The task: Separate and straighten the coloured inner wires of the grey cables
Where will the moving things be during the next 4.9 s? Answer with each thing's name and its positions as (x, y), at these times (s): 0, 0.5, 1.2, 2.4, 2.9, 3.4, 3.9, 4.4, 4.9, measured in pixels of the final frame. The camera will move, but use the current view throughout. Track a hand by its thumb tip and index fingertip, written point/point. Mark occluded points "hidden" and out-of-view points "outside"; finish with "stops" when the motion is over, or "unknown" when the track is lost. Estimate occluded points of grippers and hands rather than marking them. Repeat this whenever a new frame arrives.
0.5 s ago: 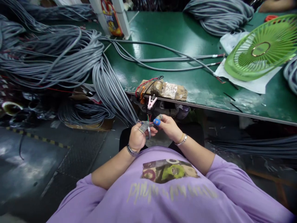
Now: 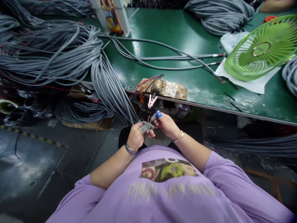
left hand: (151, 124)/(151, 129) (152, 124)/(153, 128) (149, 122)/(150, 126) (149, 123)/(148, 127) (146, 121)/(147, 123) (148, 122)/(148, 126) stops
right hand: (156, 112)/(154, 120) (150, 121)/(153, 121) (150, 119)/(150, 120) (149, 122)/(153, 122) (154, 118)/(156, 118) (152, 122)/(153, 121) (152, 122)/(153, 121) (155, 118)/(154, 120) (152, 124)/(154, 124)

